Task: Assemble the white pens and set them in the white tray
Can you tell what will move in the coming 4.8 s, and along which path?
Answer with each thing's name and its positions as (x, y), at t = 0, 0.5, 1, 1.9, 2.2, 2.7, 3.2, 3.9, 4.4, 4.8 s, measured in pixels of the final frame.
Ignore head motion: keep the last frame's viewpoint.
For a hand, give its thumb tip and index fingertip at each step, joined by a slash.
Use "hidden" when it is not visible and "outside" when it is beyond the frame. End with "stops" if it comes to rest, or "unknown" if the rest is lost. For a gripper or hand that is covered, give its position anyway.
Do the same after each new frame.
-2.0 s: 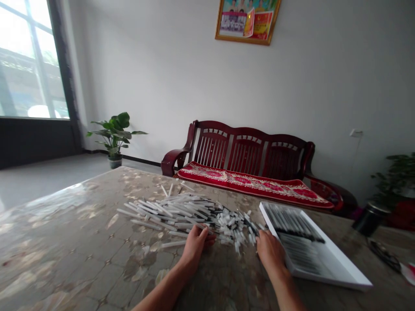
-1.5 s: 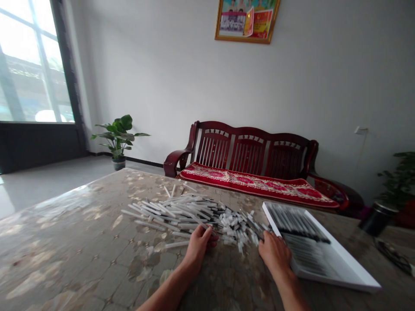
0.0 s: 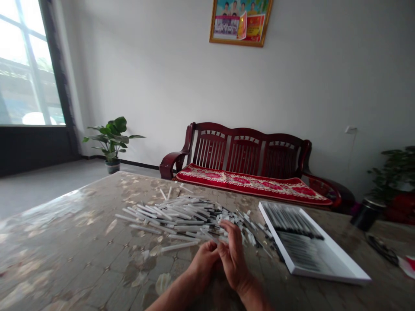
white pen barrel: (213, 248) (208, 235) (205, 229) (210, 232) stops
black pen tip: hidden (259, 240) (246, 229) (222, 233) (221, 233) (221, 233) (221, 233) hidden hidden hidden
left hand: (228, 244)/(225, 249) (214, 230)/(211, 230) (210, 227)/(207, 227) (213, 231)/(211, 228) (212, 231)/(211, 228) (213, 230)/(211, 228) (216, 229)/(212, 229) (217, 231)/(214, 233) (219, 232)/(216, 235) (220, 233)/(217, 236)
right hand: (222, 242)/(221, 226) (261, 239)/(257, 242) (248, 232)/(245, 231) (223, 232)/(224, 232) (223, 232)/(223, 232) (223, 232)/(222, 231) (222, 232)/(222, 232) (223, 233)/(222, 239) (224, 235)/(220, 246) (224, 235)/(222, 244)

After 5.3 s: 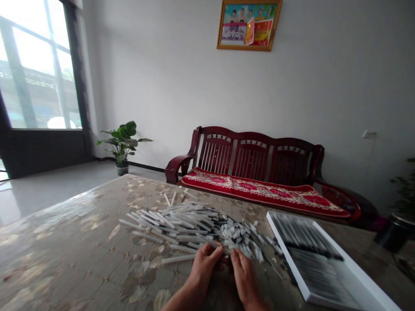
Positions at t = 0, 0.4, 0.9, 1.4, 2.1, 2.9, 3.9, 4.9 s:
white pen barrel: (215, 245) (216, 245) (218, 248) (220, 243) (213, 233) (217, 245) (220, 247) (310, 256)
translucent pen cap: hidden hidden hidden hidden (247, 256) (235, 249) (235, 250) hidden
left hand: (225, 247)/(222, 250) (225, 247)/(221, 249) (226, 249)/(222, 250) (222, 245)/(217, 236) (218, 240)/(216, 242) (219, 239)/(212, 241) (223, 246)/(216, 246) (231, 260)/(224, 255)
right hand: (230, 249)/(225, 259) (231, 249)/(226, 261) (230, 248)/(227, 262) (241, 244)/(242, 266) (245, 258)/(245, 254) (240, 248)/(241, 249) (234, 249)/(234, 249) (320, 263)/(312, 259)

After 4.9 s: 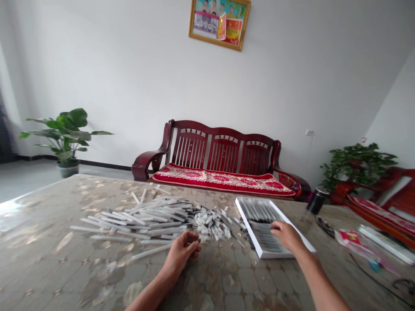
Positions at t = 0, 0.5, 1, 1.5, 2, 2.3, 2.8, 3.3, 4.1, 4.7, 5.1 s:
thin pen refill: hidden hidden hidden hidden hidden hidden hidden (233, 229) (210, 233) (204, 235) (201, 232)
left hand: (202, 242)/(197, 239) (200, 239)/(195, 238) (199, 235)/(196, 243) (164, 222)/(170, 231) (181, 227)/(182, 226) (182, 234)/(186, 227) (185, 225)/(185, 229) (187, 225)/(183, 234) (185, 226)/(182, 230) (189, 224)/(185, 232) (193, 228)/(188, 234)
right hand: (271, 231)/(266, 229) (275, 234)/(270, 232) (247, 221)/(242, 220) (186, 234)/(182, 232) (193, 232)/(191, 230) (201, 233)/(198, 234) (238, 230)/(235, 229) (238, 233)/(233, 231) (216, 232)/(212, 235) (211, 235)/(205, 238) (206, 233)/(199, 234)

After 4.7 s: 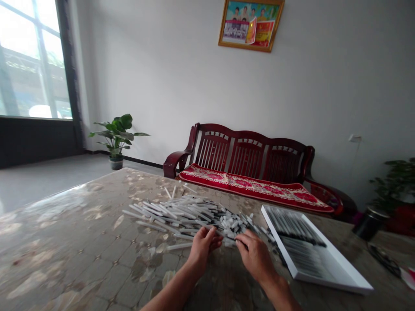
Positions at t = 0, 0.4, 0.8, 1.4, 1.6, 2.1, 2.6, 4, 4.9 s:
white pen barrel: (211, 231) (216, 233) (217, 237) (212, 230) (211, 230) (211, 229) (212, 230) (217, 232) (218, 234)
black pen tip: hidden hidden hidden hidden (273, 243) (231, 232) (228, 234) hidden hidden
left hand: (218, 225)/(213, 231) (222, 229)/(217, 234) (223, 233)/(219, 237) (219, 228)/(214, 231) (218, 228)/(214, 231) (218, 228)/(214, 229) (218, 230)/(215, 229) (223, 232)/(220, 233) (224, 234)/(221, 236)
right hand: (240, 240)/(233, 242) (234, 237)/(228, 236) (234, 219)/(229, 214) (279, 249)/(275, 250) (274, 246)/(269, 245) (230, 233)/(228, 232) (228, 234)/(229, 234) (232, 232)/(228, 243) (233, 231)/(232, 246)

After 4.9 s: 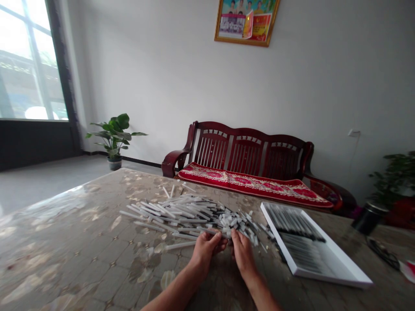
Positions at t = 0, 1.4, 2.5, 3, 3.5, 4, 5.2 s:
white pen barrel: (217, 232) (208, 228) (215, 230) (219, 230) (226, 237) (303, 236) hidden
left hand: (223, 232)/(219, 234) (212, 223)/(208, 224) (219, 230)/(215, 230) (220, 230)/(215, 229) (231, 245)/(224, 236) (230, 242)/(224, 239) (230, 241)/(225, 239)
right hand: (232, 229)/(231, 243) (232, 245)/(223, 247) (229, 231)/(231, 233) (231, 230)/(228, 230) (242, 242)/(237, 241) (313, 240)/(306, 237) (345, 255)/(338, 253)

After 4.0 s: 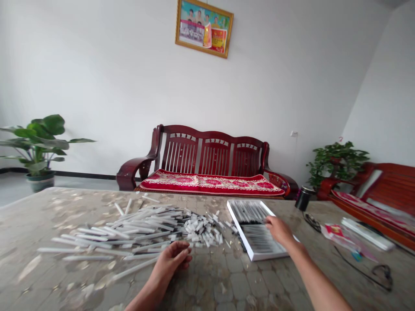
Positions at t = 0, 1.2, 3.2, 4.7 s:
left hand: (191, 249)/(187, 247) (192, 248)/(188, 248) (187, 247)/(185, 251) (169, 235)/(174, 240)
right hand: (267, 226)/(262, 225) (289, 232)/(285, 232) (275, 219)/(268, 214) (175, 234)/(170, 236)

